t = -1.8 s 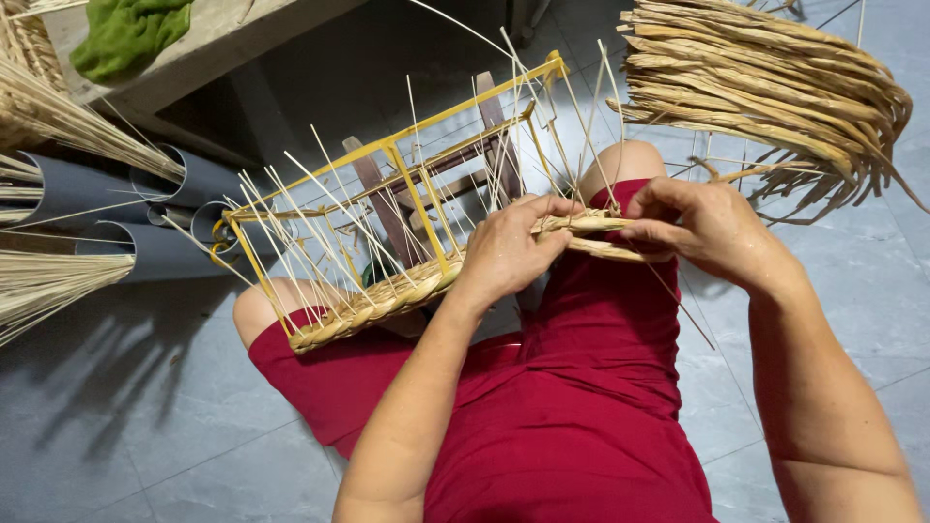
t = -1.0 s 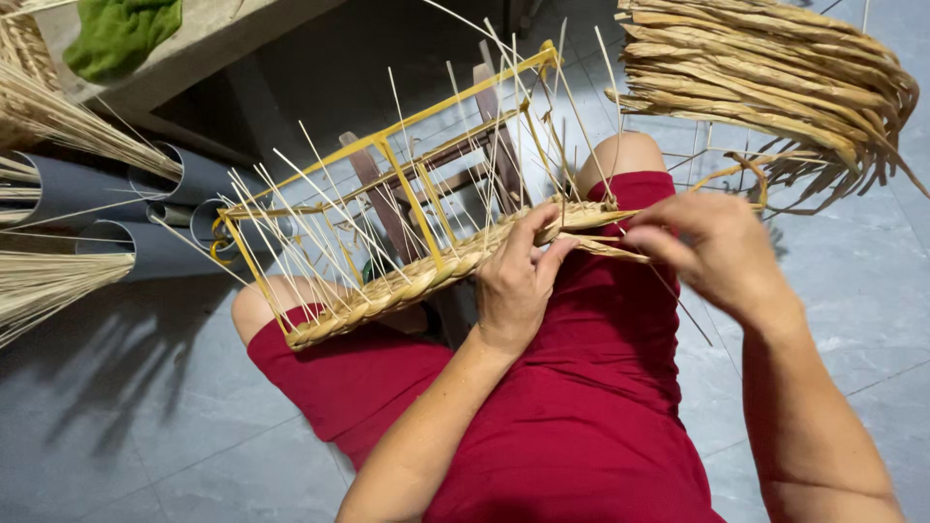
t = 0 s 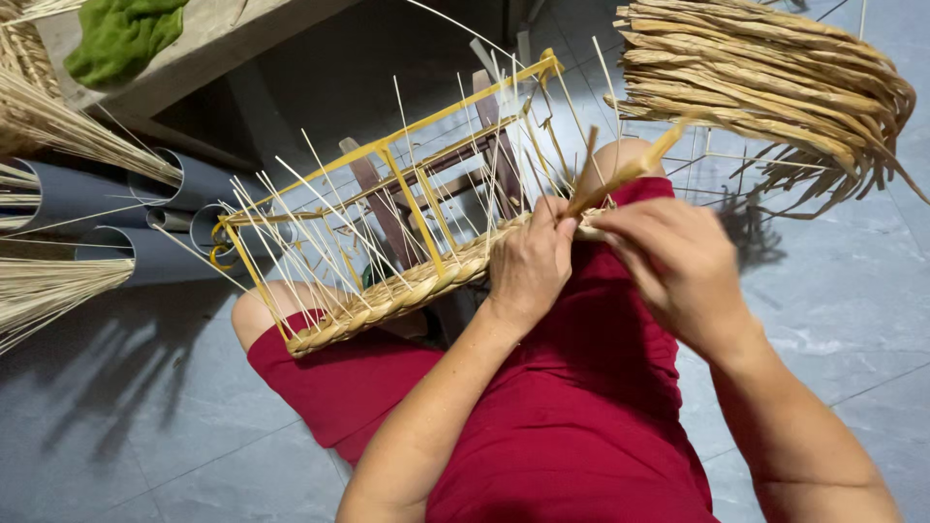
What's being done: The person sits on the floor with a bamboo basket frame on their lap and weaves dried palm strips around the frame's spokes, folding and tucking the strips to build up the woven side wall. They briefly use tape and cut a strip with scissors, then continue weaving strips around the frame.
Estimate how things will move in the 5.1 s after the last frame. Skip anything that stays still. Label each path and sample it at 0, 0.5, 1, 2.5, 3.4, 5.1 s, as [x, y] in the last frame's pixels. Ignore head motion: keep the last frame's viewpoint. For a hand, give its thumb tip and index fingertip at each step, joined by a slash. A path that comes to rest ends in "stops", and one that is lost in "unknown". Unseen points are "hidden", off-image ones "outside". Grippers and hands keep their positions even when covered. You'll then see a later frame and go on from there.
partly woven basket frame: [411, 211] [412, 210] [410, 210] [429, 212] [447, 203] [451, 242]
dried palm weaving strip: [625, 174] [652, 214] [651, 177] [623, 211] [607, 207] [615, 190]
left hand: [573, 220]/[561, 210] [576, 238]/[576, 215] [584, 207]/[576, 201] [541, 249]/[543, 216] [319, 291]/[297, 268] [249, 230]/[250, 222]
right hand: [611, 240]/[600, 220] [599, 194]/[599, 189] [675, 196]/[645, 198] [675, 199]/[660, 181] [624, 165]/[618, 148] unknown

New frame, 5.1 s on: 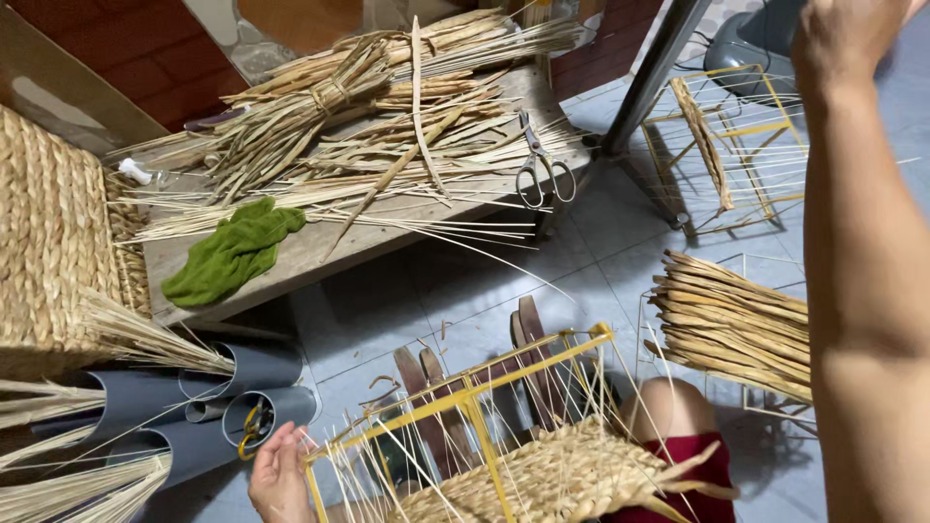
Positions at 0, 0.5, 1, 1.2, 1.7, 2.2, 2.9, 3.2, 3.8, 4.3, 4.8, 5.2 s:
partly woven basket frame: [487, 443] [494, 499] [494, 499] [494, 499] [494, 499] [509, 434] [497, 439] [496, 443] [486, 447] [458, 464] [463, 458] [470, 461]
roll of yellow tape: hidden [754, 442] outside outside outside [680, 429] [682, 422] [686, 421] outside outside outside outside
left hand: [286, 426]/[286, 413] outside [632, 495]/[630, 484] outside [661, 462]/[645, 460] [565, 289]/[562, 287] [563, 313]/[555, 308] [584, 325]/[557, 336] [576, 319]/[567, 335] [618, 343]/[614, 313] [634, 503]/[639, 461] [634, 519]/[646, 496]

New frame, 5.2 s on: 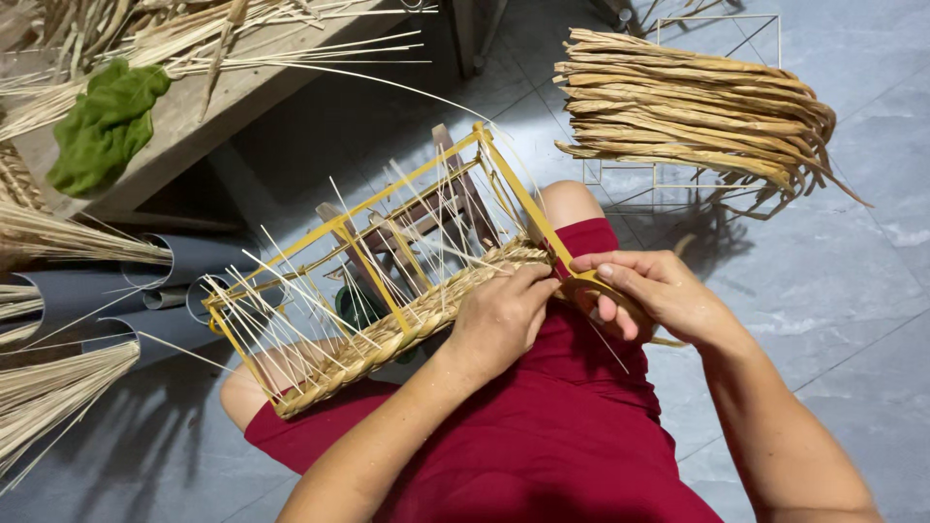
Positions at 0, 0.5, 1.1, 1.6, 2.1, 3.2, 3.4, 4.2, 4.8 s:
partly woven basket frame: [387, 279] [384, 276] [373, 269] [372, 263] [424, 271] [391, 283] [394, 285] [404, 286] [382, 278]
roll of yellow tape: [603, 302] [609, 309] [587, 303] [596, 305] [582, 300] [597, 294] stops
metal scissors: outside outside outside outside outside outside outside outside [748, 281]
left hand: [544, 299]/[552, 278] [583, 265]/[599, 237] [527, 207]/[529, 205] [533, 213]/[527, 210] [506, 173]/[501, 173] [494, 326]/[501, 306] [485, 331]/[489, 318] [496, 335]/[504, 325] [548, 342]/[551, 326]
right hand: [605, 269]/[575, 267] [589, 262]/[582, 287] [588, 267]/[560, 267] [581, 255]/[568, 241] [545, 242]/[554, 246] [598, 127]/[584, 123] outside outside [744, 300]/[724, 245]

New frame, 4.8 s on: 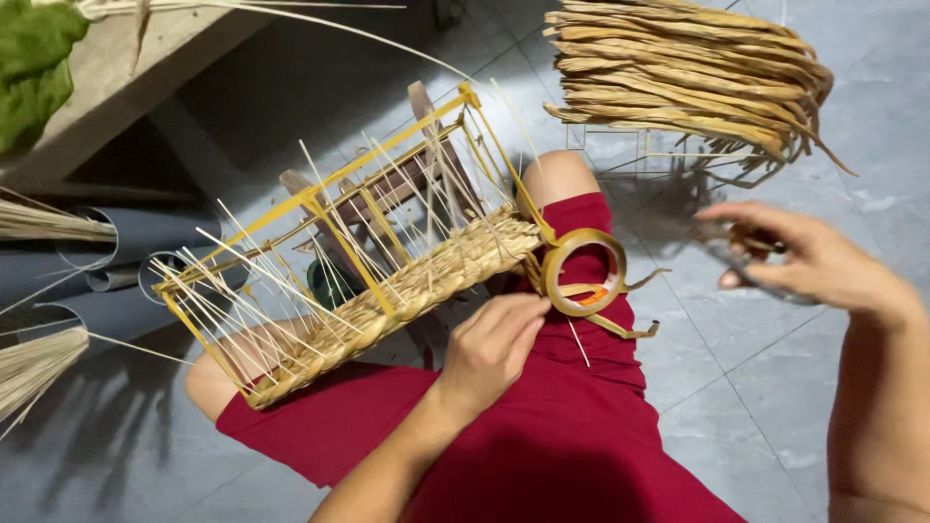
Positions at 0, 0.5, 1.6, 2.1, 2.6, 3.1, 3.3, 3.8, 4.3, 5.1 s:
roll of yellow tape: [584, 272] [584, 272] [581, 279] [593, 306] [592, 306] [579, 340] [565, 335] [547, 337] [500, 353] [58, 117]
metal scissors: [744, 259] [649, 224] [649, 220] [692, 207] [681, 184] [563, 209] [549, 214] [533, 217] [517, 236] [631, 51]
left hand: [538, 322]/[542, 306] [569, 283]/[547, 256] [557, 273]/[544, 251] [562, 286]/[552, 266] [554, 299]/[555, 259] [539, 307]/[548, 271] [530, 306]/[538, 267] [519, 301]/[518, 249] [491, 313]/[506, 286] [43, 118]/[23, 109]
right hand: [730, 272]/[713, 216] [666, 246]/[644, 187] [659, 239]/[642, 193] [708, 233]/[685, 189] [656, 216]/[654, 161] [568, 257]/[549, 203] [556, 256]/[544, 209] [548, 252]/[537, 203] [534, 263]/[527, 215] [639, 80]/[649, 57]

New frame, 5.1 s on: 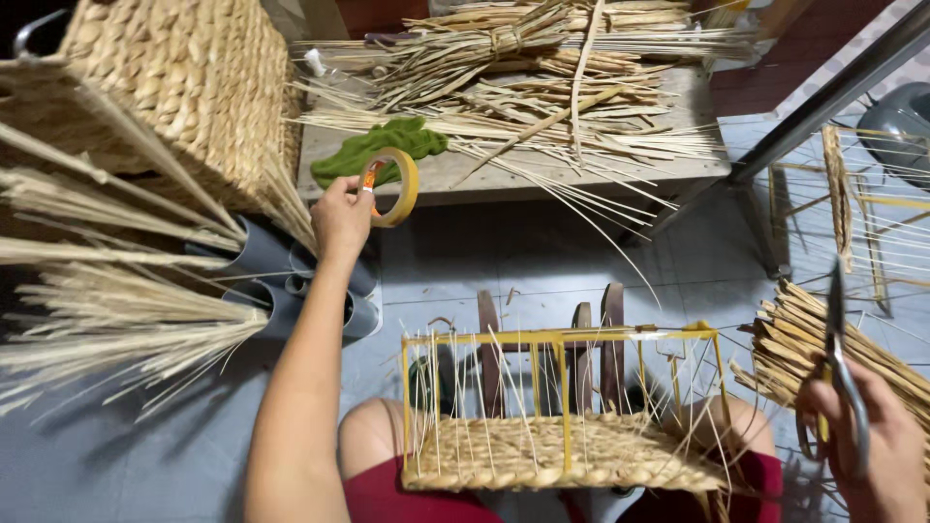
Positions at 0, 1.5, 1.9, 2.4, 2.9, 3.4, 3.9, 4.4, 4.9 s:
partly woven basket frame: [559, 410] [559, 410] [552, 403] [534, 395] [543, 393] [523, 382] [588, 419] [551, 406] [548, 404]
roll of yellow tape: [388, 187] [429, 156] stops
dried palm weaving strip: [728, 496] [728, 496] hidden hidden hidden hidden [710, 492] [707, 479] [716, 483]
right hand: [817, 388]/[826, 372] [889, 450]/[851, 448] [707, 474]/[705, 463] [671, 453]/[676, 445] [675, 448]/[682, 442] [666, 389]/[672, 369] [712, 522]/[725, 498] [712, 486]/[713, 477] [691, 522]/[706, 508]

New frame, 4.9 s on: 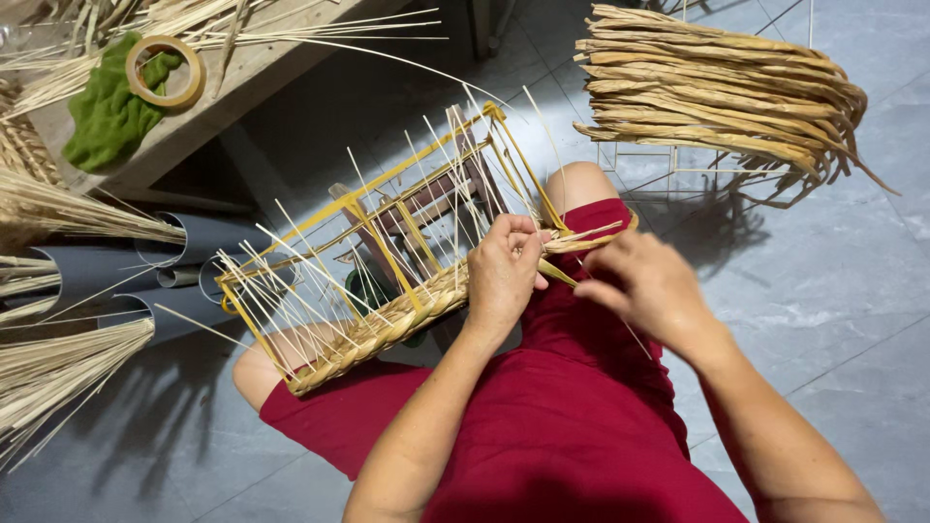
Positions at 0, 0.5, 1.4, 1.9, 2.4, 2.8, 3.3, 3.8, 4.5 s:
dried palm weaving strip: [584, 241] [597, 227] [499, 151] [539, 168] [593, 164] [614, 215] [581, 232] [573, 219] [594, 221]
left hand: [540, 233]/[532, 231] [560, 244]/[544, 221] [553, 224]/[544, 228] [544, 235]/[535, 214] [555, 253]/[561, 232] [551, 232]/[554, 203] [543, 232]/[553, 212] [575, 212]/[554, 207] [552, 215]/[549, 212]
right hand: [587, 284]/[597, 265] [627, 213]/[625, 199] [555, 188]/[546, 177] [608, 201]/[598, 186] [646, 182]/[645, 179] [664, 201]/[666, 189] [604, 231]/[595, 216] [581, 218]/[578, 209] [601, 248]/[607, 241]

